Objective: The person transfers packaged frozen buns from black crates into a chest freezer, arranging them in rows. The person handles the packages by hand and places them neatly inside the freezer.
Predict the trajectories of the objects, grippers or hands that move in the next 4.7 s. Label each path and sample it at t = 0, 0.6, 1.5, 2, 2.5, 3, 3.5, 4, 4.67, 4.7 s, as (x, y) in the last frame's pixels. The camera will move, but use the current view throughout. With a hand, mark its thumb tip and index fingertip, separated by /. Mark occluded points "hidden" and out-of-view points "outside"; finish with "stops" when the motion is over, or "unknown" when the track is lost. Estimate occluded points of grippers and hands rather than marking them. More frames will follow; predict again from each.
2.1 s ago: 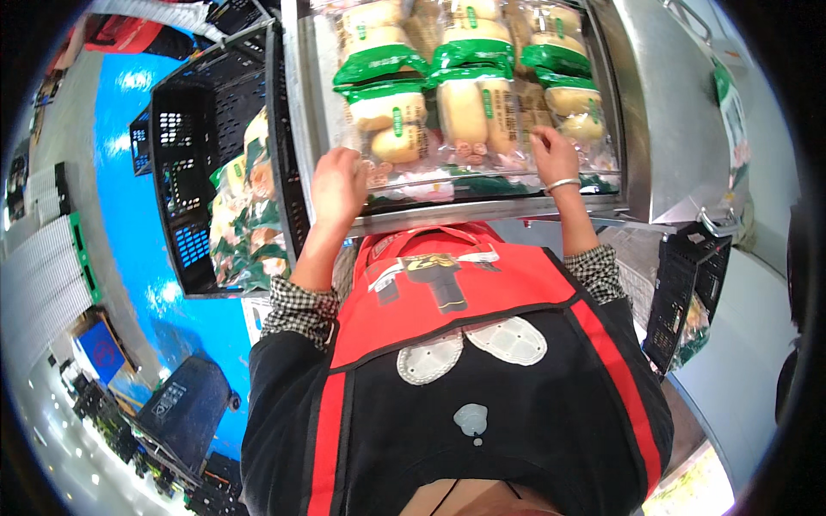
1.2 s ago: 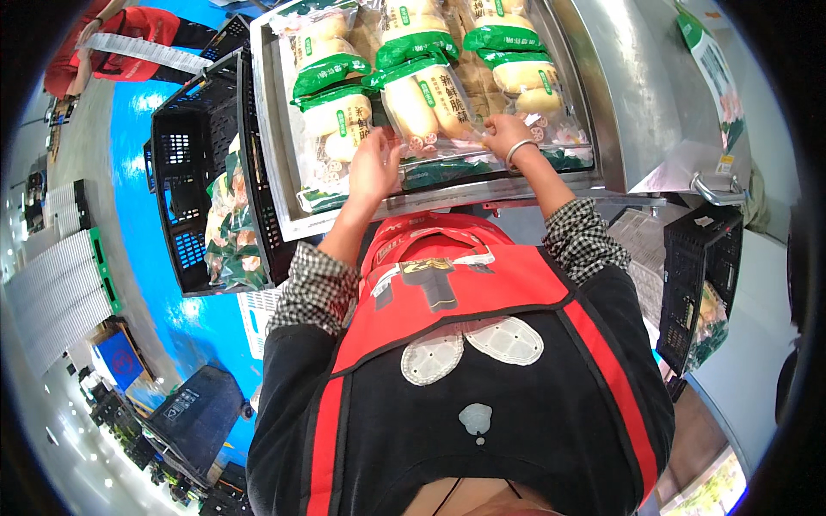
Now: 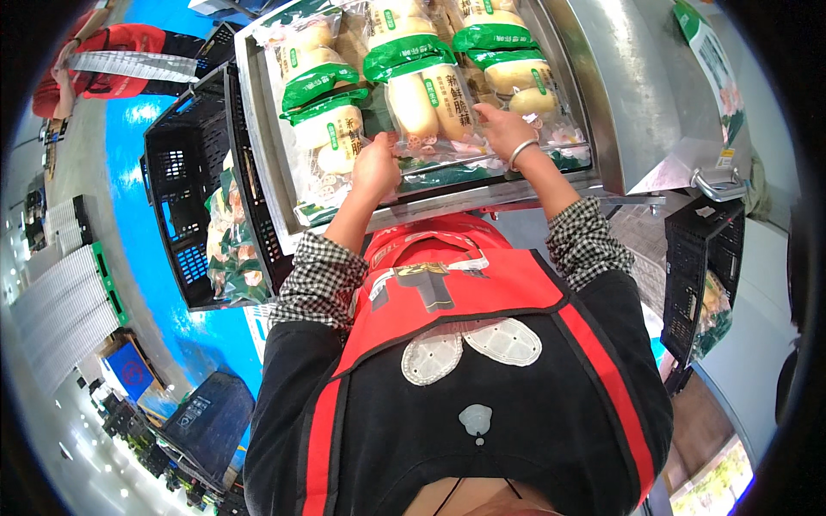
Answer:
stainless steel machine lid: (656, 94) (656, 94) (656, 94) (656, 94) (656, 94) (652, 63) outside outside (322, 15) (318, 21)
left hand: (390, 157)/(388, 141) (395, 160)/(390, 139) (407, 203)/(409, 190) (409, 205)/(407, 189) (411, 204)/(408, 189) (385, 241)/(380, 230) (326, 255)/(319, 251) (281, 251)/(272, 245) (285, 193)/(286, 160) (286, 194)/(291, 160)
right hand: (486, 127)/(477, 105) (485, 130)/(472, 107) (503, 182)/(498, 172) (478, 164)/(483, 152) (496, 175)/(493, 149) (692, 199)/(710, 175) (606, 148)/(613, 141) (441, 167)/(435, 153) (533, 185)/(527, 163) (539, 186)/(533, 165)

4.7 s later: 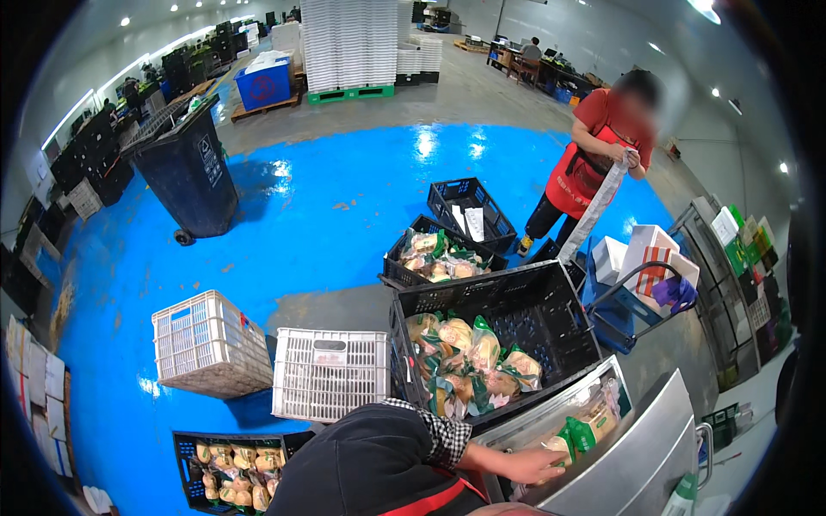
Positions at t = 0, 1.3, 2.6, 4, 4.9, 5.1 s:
stainless steel machine lid: (639, 462) (586, 459) (595, 466) stops
left hand: (562, 474)/(566, 459) (501, 462)/(514, 432) outside outside unknown

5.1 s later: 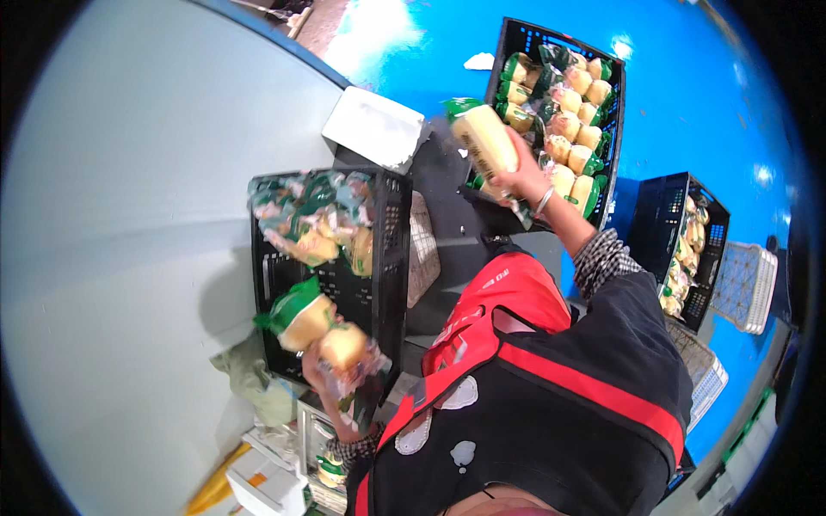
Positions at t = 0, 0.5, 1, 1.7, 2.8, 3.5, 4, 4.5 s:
green-trimmed pack with two round pieces: (324, 333) (455, 176) (478, 148) (519, 112) hidden hidden hidden (518, 89)
green-trimmed pack with one long piece: (485, 144) (505, 154) stops
green-trimmed pack with one long piece: (341, 449) (341, 449) (341, 449) (341, 449) (341, 449) (321, 461) (379, 223) (530, 81)
green-trimmed pack with two pale pieces: hidden hidden hidden hidden (421, 508) (429, 512) (314, 428) (394, 178)
left hand: (307, 343)/(323, 318) (445, 193)/(448, 184) (477, 159)/(461, 152) (462, 212)/(450, 201) (426, 496)/(440, 513) (420, 510)/(420, 511) (331, 419)/(320, 403) (395, 184)/(385, 175)
right hand: (494, 179)/(502, 127) (519, 176)/(506, 142) (499, 157)/(494, 140) (511, 140)/(508, 112) (341, 437)/(316, 441) (317, 452)/(324, 455) (397, 241)/(371, 197) (525, 80)/(528, 79)

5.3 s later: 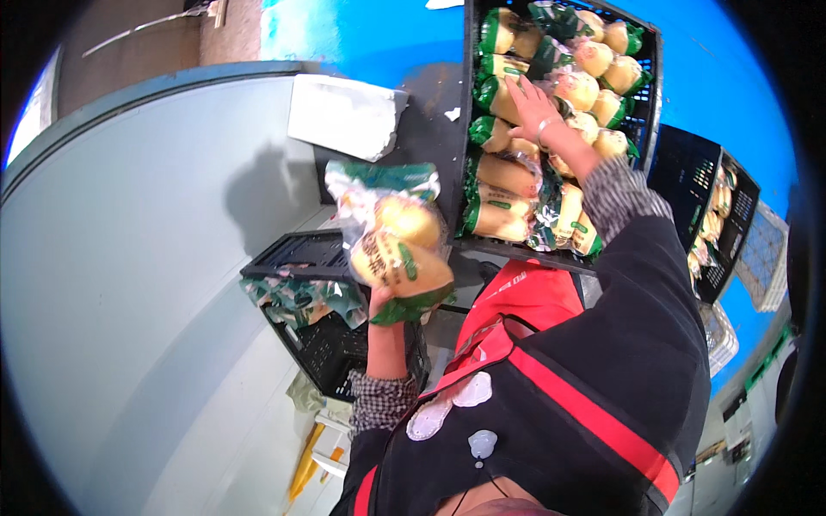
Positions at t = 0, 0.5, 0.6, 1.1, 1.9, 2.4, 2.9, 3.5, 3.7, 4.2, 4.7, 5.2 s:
green-trimmed pack with one long piece: (506, 101) (526, 119) stops
green-trimmed pack with two pale pieces: (400, 250) (480, 221) (492, 225) (537, 90) hidden hidden hidden hidden hidden hidden (554, 90) (554, 90)
green-trimmed pack with two plump pieces: (422, 442) (422, 442) (422, 442) (422, 442) (422, 442) (423, 434) (423, 435) (415, 448) (401, 447) (342, 395) (493, 193) (595, 32)
green-trimmed pack with round and oblong pieces: (384, 431) (384, 431) (384, 431) (384, 431) (384, 431) (384, 431) (385, 424) (385, 432) (357, 437) (376, 372) (637, 240) (620, 280)
left hand: (405, 282)/(391, 223) (480, 262)/(480, 179) (491, 254)/(505, 192) (396, 199)/(422, 188) (399, 412)/(398, 414) (429, 430)/(443, 430) (424, 430)/(429, 427) (422, 444)/(420, 438) (408, 447)/(403, 435) (341, 400)/(341, 377) (478, 179)/(457, 143) (571, 29)/(597, 21)
right hand: (515, 132)/(511, 76) (527, 215)/(494, 179) (540, 228)/(496, 180) (561, 62)/(561, 75) (456, 157)/(453, 148) (376, 407)/(374, 404) (387, 416)/(374, 402) (393, 423)/(383, 411) (373, 426)/(356, 411) (421, 375)/(407, 328) (634, 277)/(640, 252) (613, 313)/(616, 295)

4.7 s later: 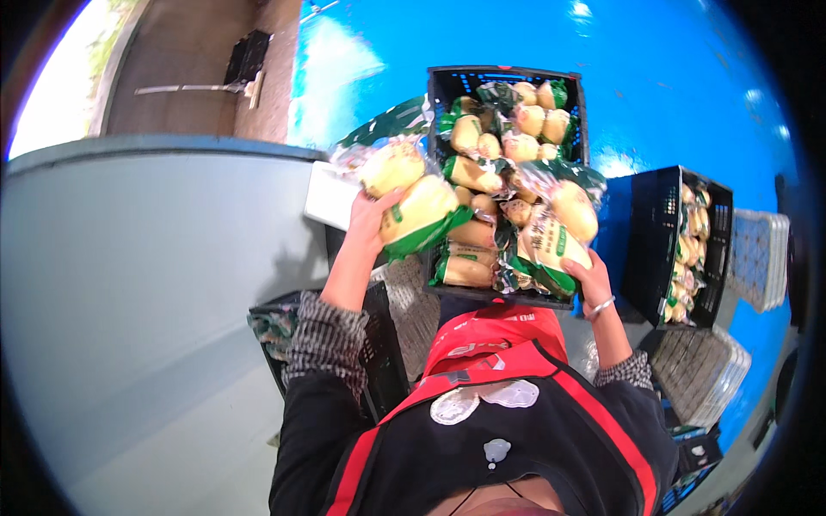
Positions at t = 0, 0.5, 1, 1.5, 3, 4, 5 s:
green-trimmed pack with two plump pieces: (409, 193) (480, 86) (474, 106) stops
green-trimmed pack with round and oblong pieces: (559, 232) (567, 285) (550, 269) (505, 272) (517, 304) (502, 293) (516, 265)
left hand: (404, 192)/(395, 176) (475, 91)/(490, 78) (476, 127)/(481, 107) (478, 211)/(481, 218) (448, 239)/(457, 240) (484, 302)/(493, 255) (435, 323)/(441, 324)
right hand: (562, 262)/(570, 246) (563, 311)/(567, 301) (540, 303)/(556, 284) (525, 287)/(527, 251) (571, 216)/(551, 201) (538, 205)/(520, 204) (542, 259)/(530, 266)

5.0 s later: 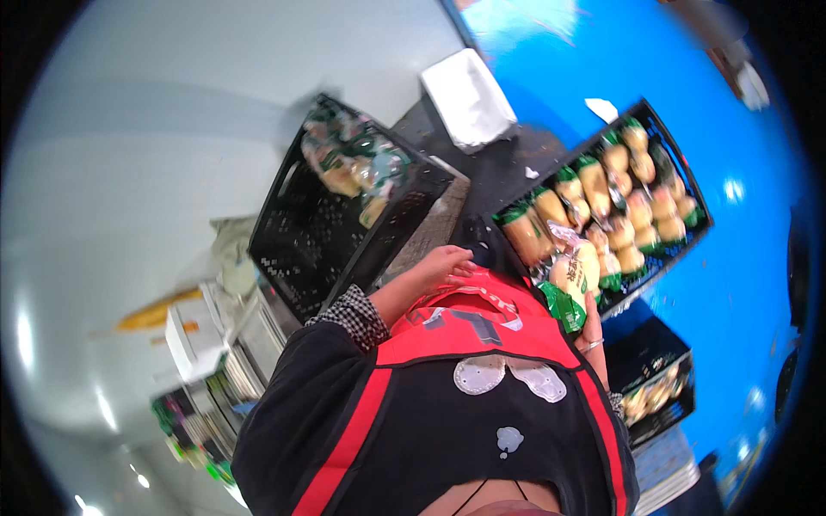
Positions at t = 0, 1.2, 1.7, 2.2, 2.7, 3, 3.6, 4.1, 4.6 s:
green-trimmed pack with round and oblong pieces: (572, 275) (339, 281) (334, 274) (334, 274) (334, 274) (334, 274) hidden hidden hidden
pair of loose green-trimmed food bags: hidden (348, 164) (348, 164) (342, 158) (255, 241) (245, 365) (308, 397) stops
loose green-trimmed food bag: hidden (358, 176) (358, 176) (366, 172) (316, 151) (215, 261) (274, 351) (295, 398) (292, 377)
left hand: (469, 251)/(470, 256) (320, 308)/(314, 315) (319, 210)/(290, 191) (351, 153)/(354, 141) (230, 262)/(221, 260) (231, 374)/(222, 375) (287, 391)/(284, 394) (305, 385)/(307, 389) (302, 408)/(301, 410)
right hand: (585, 291)/(569, 286) (362, 283)/(373, 269) (388, 161)/(376, 123) (376, 156)/(375, 122) (321, 127)/(322, 122) (213, 238)/(210, 236) (264, 350)/(262, 354) (309, 400)/(308, 404) (283, 375)/(280, 377)

